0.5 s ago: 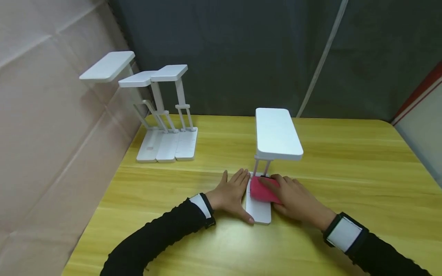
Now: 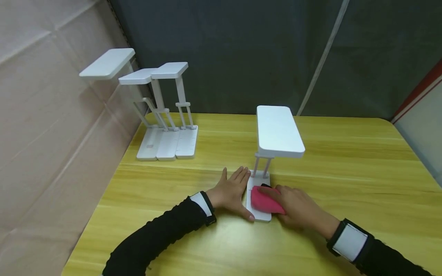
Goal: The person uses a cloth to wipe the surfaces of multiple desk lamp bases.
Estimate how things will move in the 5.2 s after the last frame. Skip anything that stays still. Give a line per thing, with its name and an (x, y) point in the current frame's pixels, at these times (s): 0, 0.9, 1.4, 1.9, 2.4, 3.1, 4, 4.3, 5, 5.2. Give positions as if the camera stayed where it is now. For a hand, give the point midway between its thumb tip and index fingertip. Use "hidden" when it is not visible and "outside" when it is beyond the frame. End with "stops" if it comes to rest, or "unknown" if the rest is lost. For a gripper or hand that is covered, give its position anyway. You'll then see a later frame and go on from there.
pink cloth: (269, 201) (261, 184) (263, 206) (282, 221) (282, 174) (286, 212) (263, 233) (281, 232) (265, 233) (277, 233)
right hand: (269, 202) (262, 187) (264, 209) (279, 213) (286, 176) (291, 212) (267, 232) (284, 233) (268, 231) (282, 232)

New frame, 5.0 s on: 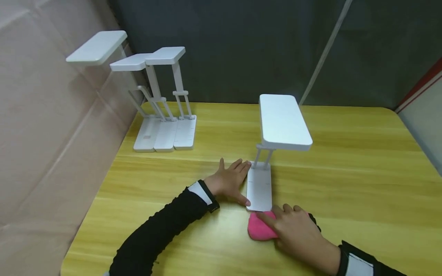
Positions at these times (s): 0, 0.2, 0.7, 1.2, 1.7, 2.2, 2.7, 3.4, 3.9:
pink cloth: (267, 226) (279, 227) (277, 177) (281, 210) (266, 181) (267, 205) (272, 186) (283, 225) hidden
right hand: (270, 224) (283, 225) (280, 178) (284, 210) (267, 186) (269, 207) (271, 188) (282, 219) unknown

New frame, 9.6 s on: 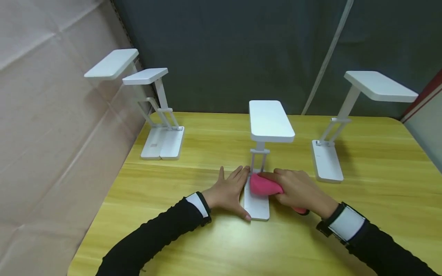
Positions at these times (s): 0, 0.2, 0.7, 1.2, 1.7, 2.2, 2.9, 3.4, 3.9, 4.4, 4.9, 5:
pink cloth: (270, 187) (270, 188) (277, 233) (261, 184) (262, 201) (271, 218) (259, 196) (273, 229) (271, 192) (278, 239) (282, 171) (280, 174)
right hand: (271, 185) (271, 188) (275, 229) (261, 184) (263, 201) (268, 212) (260, 198) (271, 221) (272, 192) (277, 229) (288, 172) (285, 174)

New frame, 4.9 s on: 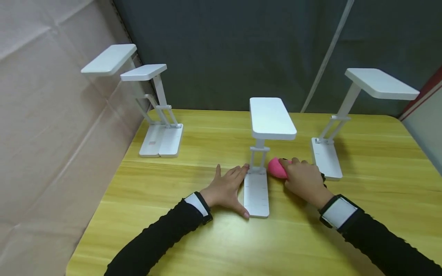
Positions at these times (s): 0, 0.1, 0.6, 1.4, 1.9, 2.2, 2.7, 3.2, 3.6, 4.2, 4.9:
pink cloth: (282, 169) (280, 172) (282, 193) (283, 173) (282, 194) (285, 211) (255, 236) (269, 230) (269, 234) (271, 230) (268, 185)
right hand: (288, 170) (285, 172) (286, 194) (289, 176) (286, 195) (286, 212) (258, 234) (270, 228) (271, 231) (273, 228) (271, 185)

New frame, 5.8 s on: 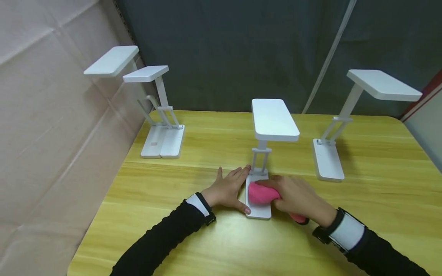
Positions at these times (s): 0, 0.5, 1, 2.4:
pink cloth: (268, 195) (260, 197) (273, 227) hidden
right hand: (269, 194) (261, 198) (272, 220) unknown

